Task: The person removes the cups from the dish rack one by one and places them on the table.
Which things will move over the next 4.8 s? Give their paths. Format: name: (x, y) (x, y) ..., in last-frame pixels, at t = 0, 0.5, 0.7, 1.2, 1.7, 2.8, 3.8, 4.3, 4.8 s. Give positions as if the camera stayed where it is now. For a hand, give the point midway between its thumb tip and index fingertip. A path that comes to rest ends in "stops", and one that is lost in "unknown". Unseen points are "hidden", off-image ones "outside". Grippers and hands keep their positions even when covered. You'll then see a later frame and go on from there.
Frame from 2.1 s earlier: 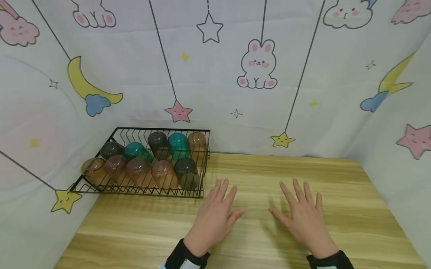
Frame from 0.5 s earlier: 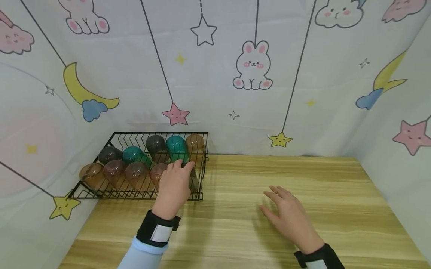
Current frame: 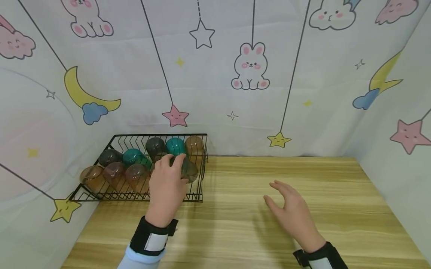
dark gray translucent cup: (185, 170) (215, 165) (233, 170) (248, 176) (250, 177) (251, 181) (269, 174) (312, 164) (341, 163)
left hand: (183, 167) (208, 166) (223, 172) (237, 179) (239, 181) (245, 189) (230, 181) (228, 183) (229, 187)
right hand: (263, 189) (261, 185) (259, 184) (259, 182) (254, 180) (249, 175) (267, 168) (312, 159) (341, 158)

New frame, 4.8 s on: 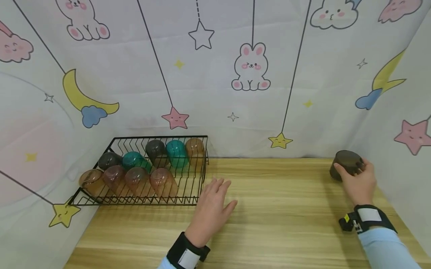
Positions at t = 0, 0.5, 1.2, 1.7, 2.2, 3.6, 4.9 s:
pink translucent cup: (164, 182) (164, 182) (164, 182) (164, 182) (165, 181) (174, 169) (244, 178)
left hand: (230, 190) (232, 192) (223, 185) (182, 173) (171, 174) (178, 166) (237, 180)
right hand: (344, 160) (342, 157) (345, 159) (301, 170) (272, 185) (267, 185) (260, 176)

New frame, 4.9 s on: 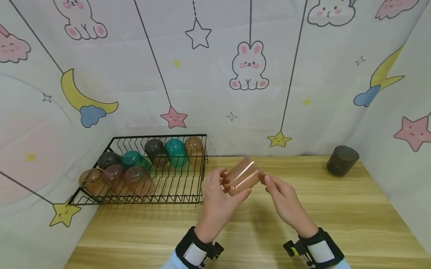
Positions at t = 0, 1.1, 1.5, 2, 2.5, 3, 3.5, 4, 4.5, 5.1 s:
pink translucent cup: (242, 177) (244, 181) (247, 182) (248, 184) (261, 179) (297, 163) (315, 162) (314, 160) stops
left hand: (236, 179) (241, 186) (243, 187) (244, 189) (238, 186) (231, 181) (230, 184) (229, 185) (224, 184) (177, 164)
right hand: (258, 175) (249, 174) (246, 177) (246, 179) (258, 173) (294, 157) (311, 157) stops

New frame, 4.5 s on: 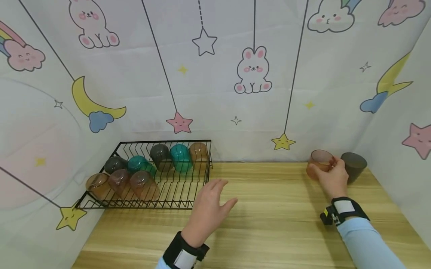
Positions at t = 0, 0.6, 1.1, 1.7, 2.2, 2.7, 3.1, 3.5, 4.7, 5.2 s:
pink translucent cup: (145, 185) (145, 185) (145, 185) (145, 185) (148, 184) (157, 176) (179, 167) (218, 171) (246, 181) (247, 184)
left hand: (228, 189) (182, 168) (152, 166) (151, 173) (151, 175) (159, 172) (181, 169) (211, 173) (241, 184) (245, 186)
right hand: (318, 159) (320, 161) (285, 175) (270, 190) (269, 189) (269, 185) (270, 184) (265, 182) (259, 178) (256, 177)

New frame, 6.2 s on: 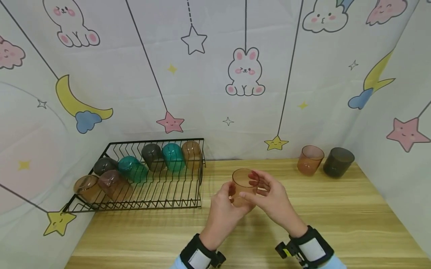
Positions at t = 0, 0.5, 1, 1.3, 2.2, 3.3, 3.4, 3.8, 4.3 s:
pink translucent cup: (245, 188) (246, 188) (263, 174) (277, 165) (285, 161) stops
left hand: (242, 191) (242, 192) (228, 185) (223, 184) (220, 186) (184, 172) (173, 169) (139, 168) (121, 170)
right hand: (242, 180) (243, 182) (260, 168) (275, 160) (283, 156) (286, 158) (287, 158) (284, 162) (270, 177)

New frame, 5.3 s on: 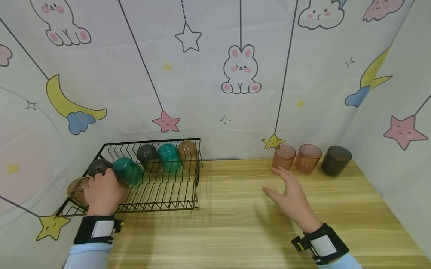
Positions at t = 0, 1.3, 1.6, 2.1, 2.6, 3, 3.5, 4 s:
pink translucent cup: (113, 188) (172, 169) (197, 168) (221, 178) (229, 180) (228, 180) (230, 182) (231, 184)
left hand: (116, 182) (176, 165) (196, 167) (212, 178) (224, 179) (225, 181) (227, 184) (230, 186)
right hand: (262, 178) (257, 177) (254, 179) (249, 182) (243, 179) (243, 177) (242, 175) (239, 174)

